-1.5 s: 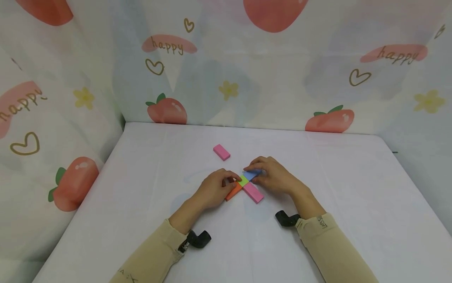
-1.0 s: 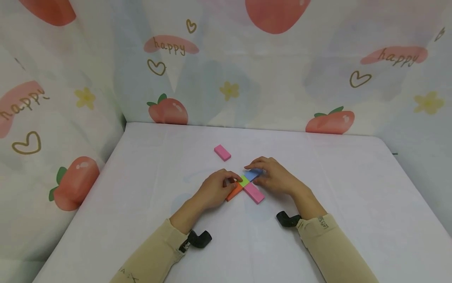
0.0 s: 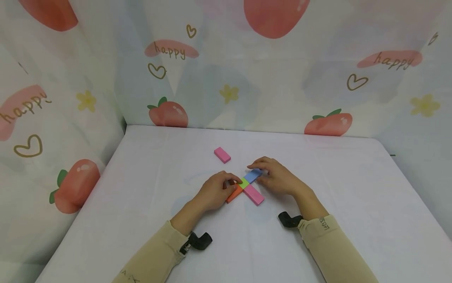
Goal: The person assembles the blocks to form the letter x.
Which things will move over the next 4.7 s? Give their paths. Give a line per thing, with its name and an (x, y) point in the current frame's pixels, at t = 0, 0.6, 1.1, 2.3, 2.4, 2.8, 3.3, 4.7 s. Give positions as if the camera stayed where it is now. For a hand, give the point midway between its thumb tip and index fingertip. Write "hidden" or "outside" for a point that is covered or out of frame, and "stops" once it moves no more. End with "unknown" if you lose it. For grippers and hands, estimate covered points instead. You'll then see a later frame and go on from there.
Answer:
right hand: (260, 173) (260, 175) (259, 174) (257, 187) stops

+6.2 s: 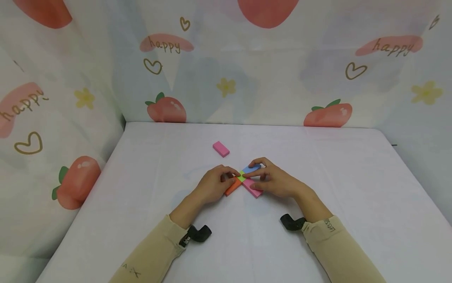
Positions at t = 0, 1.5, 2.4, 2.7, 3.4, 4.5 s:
left hand: (245, 177) (245, 177) (235, 168) (229, 160) (232, 150) (231, 155)

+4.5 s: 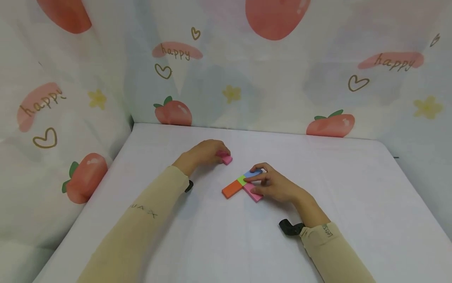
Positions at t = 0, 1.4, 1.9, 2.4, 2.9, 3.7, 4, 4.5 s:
pink rectangular block: (224, 157) (230, 168) (232, 168) stops
left hand: (234, 159) (241, 170) (243, 172) (245, 173) (245, 174) (246, 174) (246, 171) (243, 166)

